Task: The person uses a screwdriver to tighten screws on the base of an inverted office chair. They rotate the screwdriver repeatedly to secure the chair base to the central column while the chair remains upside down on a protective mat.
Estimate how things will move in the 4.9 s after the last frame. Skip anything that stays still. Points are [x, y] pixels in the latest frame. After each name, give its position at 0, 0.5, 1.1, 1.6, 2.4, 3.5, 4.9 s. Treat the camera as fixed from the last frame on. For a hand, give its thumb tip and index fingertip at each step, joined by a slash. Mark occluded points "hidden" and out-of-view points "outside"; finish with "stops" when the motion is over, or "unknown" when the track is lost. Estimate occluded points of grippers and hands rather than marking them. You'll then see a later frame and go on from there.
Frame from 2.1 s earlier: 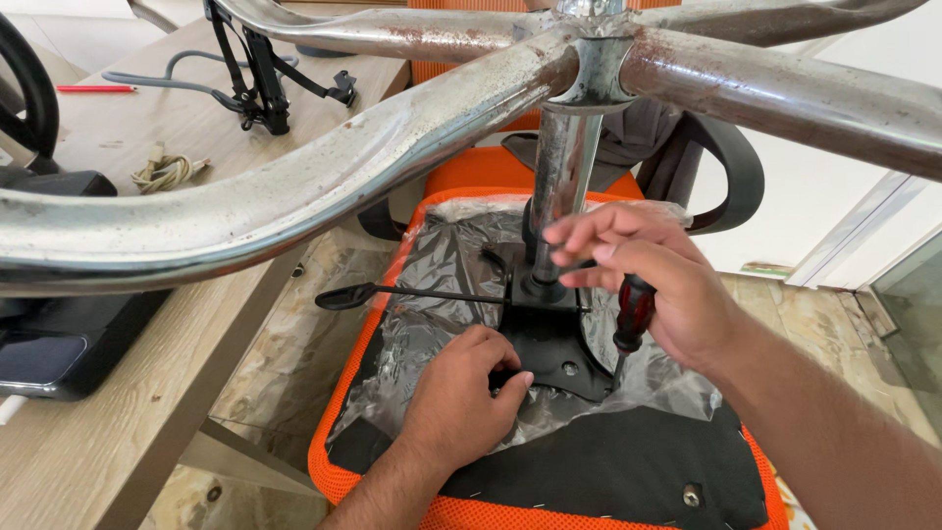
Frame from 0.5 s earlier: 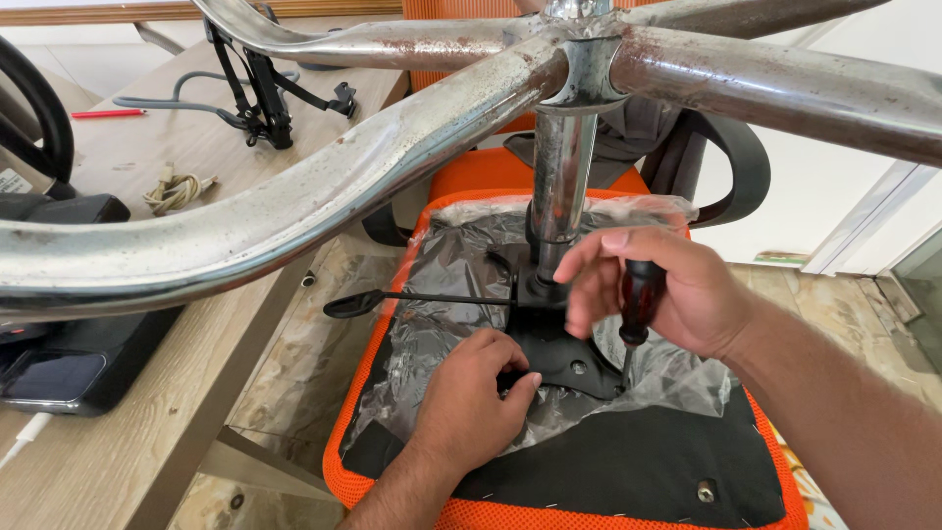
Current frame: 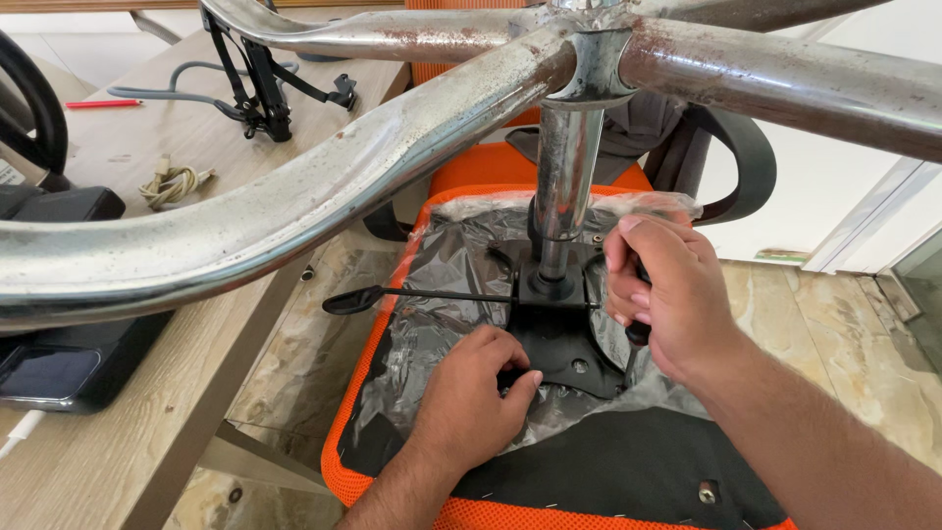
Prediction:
right hand: [633, 224]/[624, 268] [635, 237]/[580, 256] [630, 226]/[623, 272] [638, 231]/[596, 254] [636, 220]/[622, 264] [638, 223]/[592, 269] [627, 231]/[609, 278]

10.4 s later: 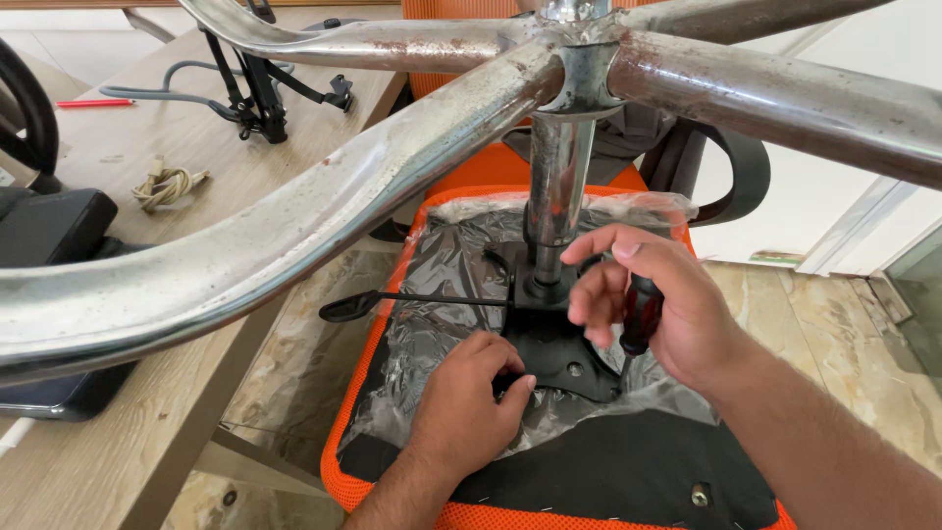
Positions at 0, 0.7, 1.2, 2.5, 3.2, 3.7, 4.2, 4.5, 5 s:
left hand: [528, 382]/[515, 375] [528, 381]/[515, 375] [530, 384]/[518, 375] [519, 383]/[507, 367] [515, 369]/[494, 317] [501, 335]/[487, 340] [504, 342]/[489, 348] [501, 354]/[492, 349] [501, 358]/[490, 350]
right hand: [634, 247]/[576, 260] [628, 230]/[599, 279] [634, 225]/[614, 275] [642, 220]/[638, 267] [629, 221]/[625, 271] [614, 230]/[615, 274] [642, 217]/[631, 269] [634, 225]/[617, 273] [628, 236]/[613, 284]

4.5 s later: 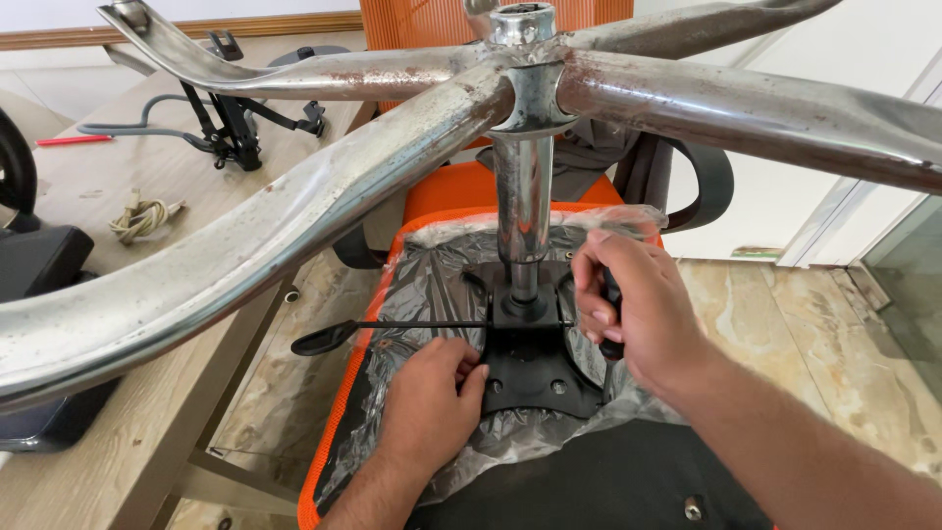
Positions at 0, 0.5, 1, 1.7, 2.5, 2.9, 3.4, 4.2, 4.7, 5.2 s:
red and black screwdriver: [612, 327] [607, 331] [604, 327] [606, 323] [597, 329] [598, 329] [612, 325] [602, 327] [644, 321] [612, 327]
right hand: [600, 236]/[587, 283] [595, 247]/[585, 294] [578, 243]/[563, 290] [581, 237]/[561, 274] [566, 241]/[574, 284] [569, 244]/[580, 283] [589, 244]/[586, 284] [573, 238]/[575, 285] [649, 230]/[622, 272] [604, 239]/[593, 277]

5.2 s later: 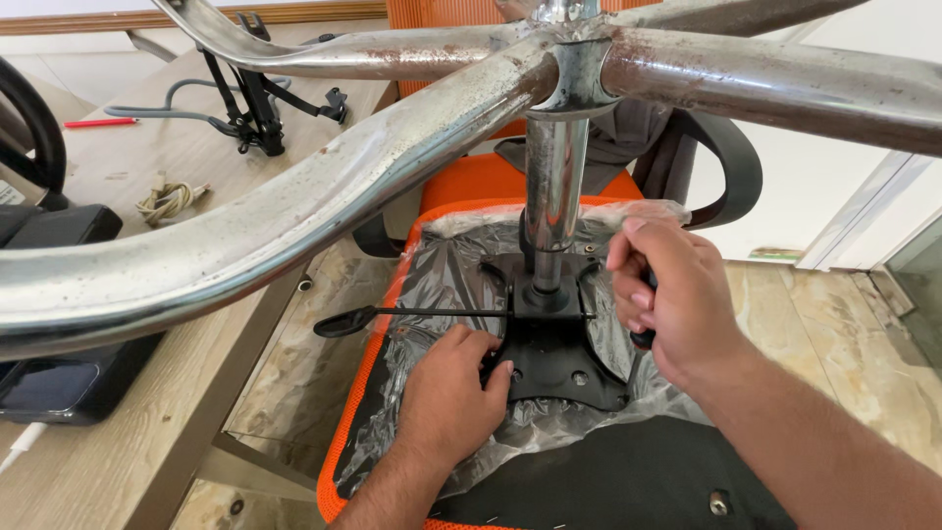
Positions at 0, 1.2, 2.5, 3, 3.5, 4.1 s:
right hand: [640, 228]/[626, 267] [637, 224]/[632, 265] [642, 222]/[626, 275] [638, 228]/[635, 278] [656, 224]/[653, 250] [683, 228]/[638, 262]

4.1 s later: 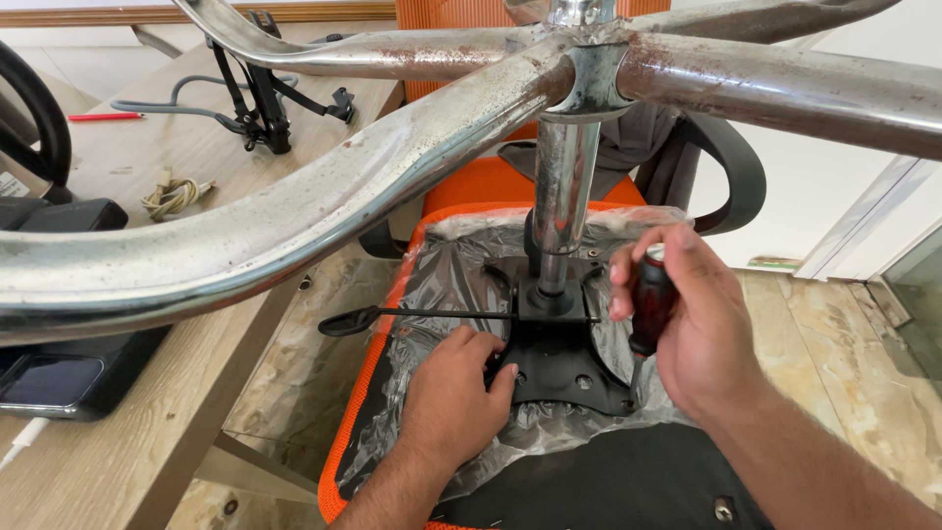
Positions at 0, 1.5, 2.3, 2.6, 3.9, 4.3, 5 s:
right hand: [690, 234]/[643, 267] [646, 220]/[632, 261] [652, 218]/[630, 254] [628, 226]/[621, 250] [665, 211]/[601, 259] [640, 230]/[603, 270] [651, 233]/[634, 261]

